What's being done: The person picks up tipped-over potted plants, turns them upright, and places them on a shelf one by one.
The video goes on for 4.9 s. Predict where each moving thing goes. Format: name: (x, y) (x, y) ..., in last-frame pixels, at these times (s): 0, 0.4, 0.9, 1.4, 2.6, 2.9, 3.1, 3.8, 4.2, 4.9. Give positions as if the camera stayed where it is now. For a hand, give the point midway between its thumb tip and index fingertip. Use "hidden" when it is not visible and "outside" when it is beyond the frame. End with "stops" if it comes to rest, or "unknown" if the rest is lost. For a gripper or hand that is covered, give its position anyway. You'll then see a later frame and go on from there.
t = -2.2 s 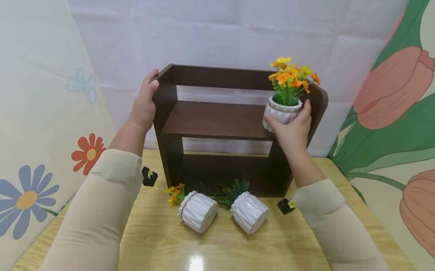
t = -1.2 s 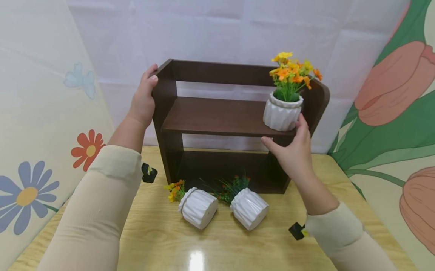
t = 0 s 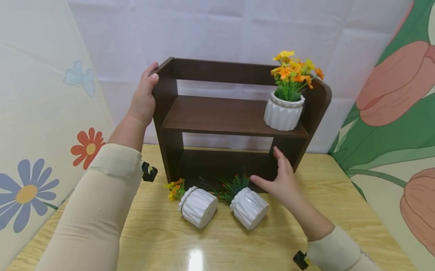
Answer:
right hand: (256, 161) (248, 174) (239, 189) (233, 199) (235, 201) (238, 201) (239, 201) (243, 201) (243, 201) (238, 198)

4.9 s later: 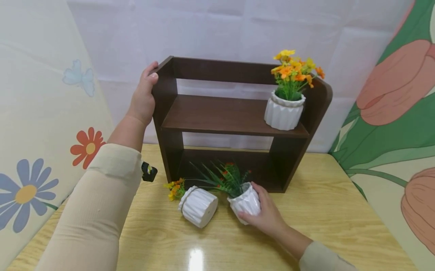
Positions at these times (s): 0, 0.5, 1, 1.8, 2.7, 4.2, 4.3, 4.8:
white ribbed pot with green grass and small red flowers: (245, 202) (250, 205) (252, 205) (253, 207) (253, 209) (253, 199) (252, 196) (253, 185)
right hand: (238, 198) (245, 203) (246, 205) (249, 207) (249, 208) (248, 196) (248, 194) (249, 181)

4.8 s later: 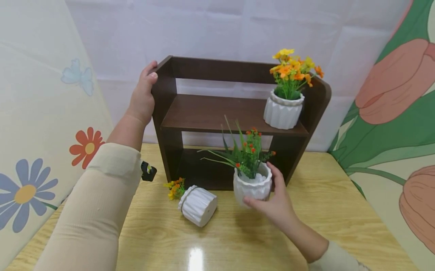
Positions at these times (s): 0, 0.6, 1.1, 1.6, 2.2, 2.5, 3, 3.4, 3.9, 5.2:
white ribbed pot with green grass and small red flowers: (252, 184) (251, 168) (251, 146) (247, 129) (241, 113) (240, 109) stops
right hand: (249, 180) (247, 165) (247, 143) (242, 125) (235, 107) (235, 102) stops

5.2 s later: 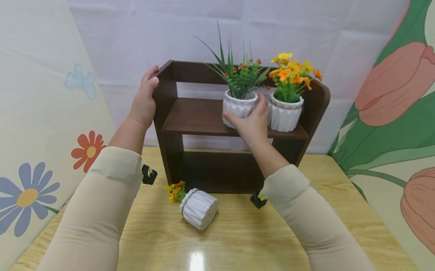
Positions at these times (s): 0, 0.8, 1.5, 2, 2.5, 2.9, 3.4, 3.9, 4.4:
right hand: (235, 102) (241, 108) (234, 124) (220, 141) (207, 159) (198, 172) (190, 183) (184, 192) (181, 198)

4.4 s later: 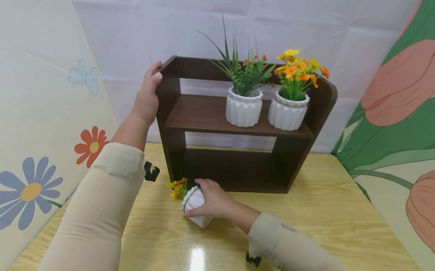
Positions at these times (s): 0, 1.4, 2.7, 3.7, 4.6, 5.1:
white ribbed pot with a small sprig of yellow and orange flowers: (199, 206) (199, 206) (206, 207) (212, 209) (220, 210) (221, 210)
right hand: (183, 196) (185, 200) (197, 202) (206, 204) (216, 208) (217, 209)

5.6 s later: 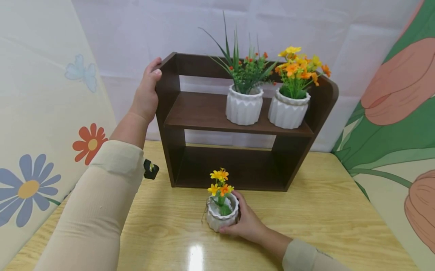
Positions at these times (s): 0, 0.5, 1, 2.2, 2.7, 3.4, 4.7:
white ribbed pot with a small sprig of yellow and orange flowers: (222, 211) (222, 211) (223, 211) (218, 189) (215, 173) (206, 141) (196, 103)
right hand: (217, 210) (218, 210) (218, 211) (212, 188) (209, 171) (201, 138) (190, 96)

